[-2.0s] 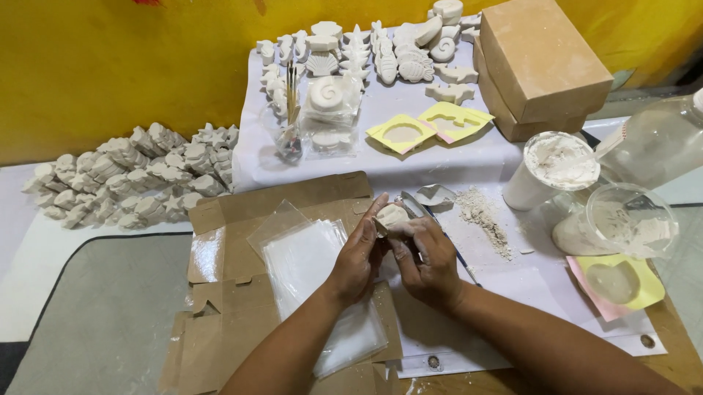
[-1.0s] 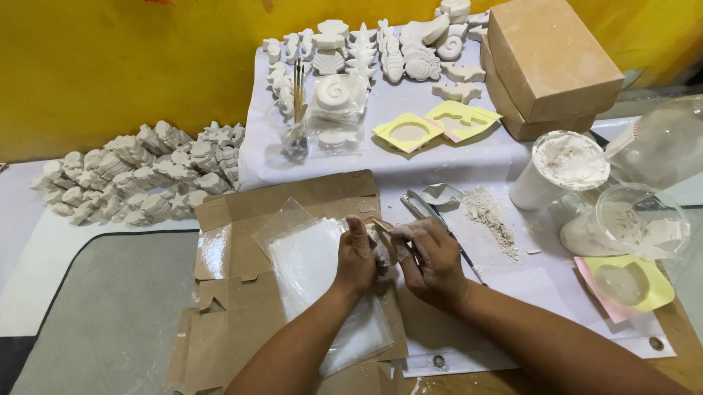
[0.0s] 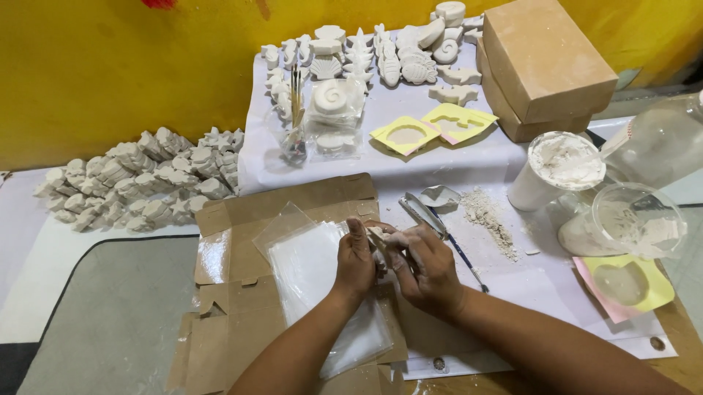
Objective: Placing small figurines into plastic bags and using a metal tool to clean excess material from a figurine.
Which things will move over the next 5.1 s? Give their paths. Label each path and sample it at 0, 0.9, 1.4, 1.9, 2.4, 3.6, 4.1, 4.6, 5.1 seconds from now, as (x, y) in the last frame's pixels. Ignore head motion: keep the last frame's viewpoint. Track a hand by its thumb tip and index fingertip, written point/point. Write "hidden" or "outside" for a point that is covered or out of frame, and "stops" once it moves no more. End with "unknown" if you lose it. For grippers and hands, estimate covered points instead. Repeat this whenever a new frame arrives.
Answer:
metal scraping tool: (393, 247) (395, 234) (401, 232) (422, 221) (427, 218) (405, 225) (402, 231) (402, 228) (397, 232)
left hand: (347, 215)/(396, 238) (354, 223)/(389, 252) (352, 226)/(387, 243) (359, 212)/(395, 229) (383, 224)/(399, 248) (370, 220)/(390, 208) stops
right hand: (393, 248)/(387, 245) (399, 240)/(392, 235) (400, 232)/(396, 228) (402, 232)/(402, 216) (405, 219)/(399, 231) (403, 223)/(400, 216) (403, 227)/(397, 223) (404, 228)/(398, 222) (399, 235)/(393, 230)

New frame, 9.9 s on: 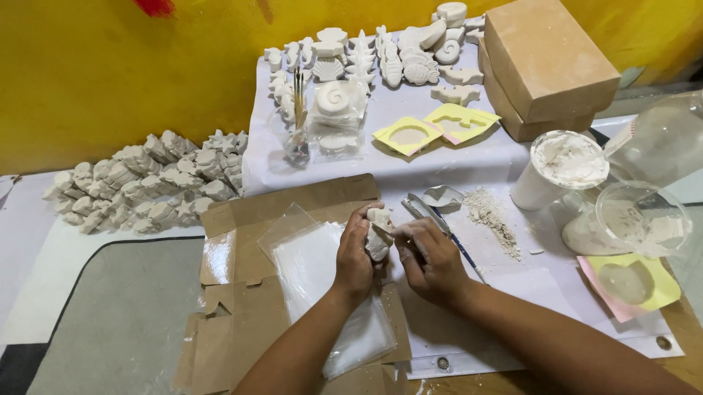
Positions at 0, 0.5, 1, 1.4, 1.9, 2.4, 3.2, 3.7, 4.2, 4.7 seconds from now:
white plaster figurine: (378, 234) (380, 234) (381, 237) (385, 238) (395, 228) (397, 227) (389, 220) (389, 221) (384, 219) (383, 229)
metal scraping tool: (397, 238) (402, 230) (403, 230) (417, 217) (441, 212) (432, 219) (436, 226) (435, 237) (431, 256) (412, 244)
left hand: (362, 222)/(379, 204) (366, 225)/(385, 207) (367, 218)/(389, 201) (374, 222)/(394, 208) (389, 226)/(393, 210) (404, 246)/(379, 202) (399, 232)/(382, 205) (396, 233)/(383, 207) (378, 223)/(381, 204) (366, 217)/(386, 208)
right hand: (402, 240)/(394, 237) (406, 229)/(401, 228) (404, 231)/(398, 228) (416, 217)/(413, 211) (429, 206)/(426, 229) (394, 227)/(398, 220) (417, 220)/(414, 207) (429, 226)/(405, 218) (421, 234)/(398, 243) (422, 239)/(393, 205)

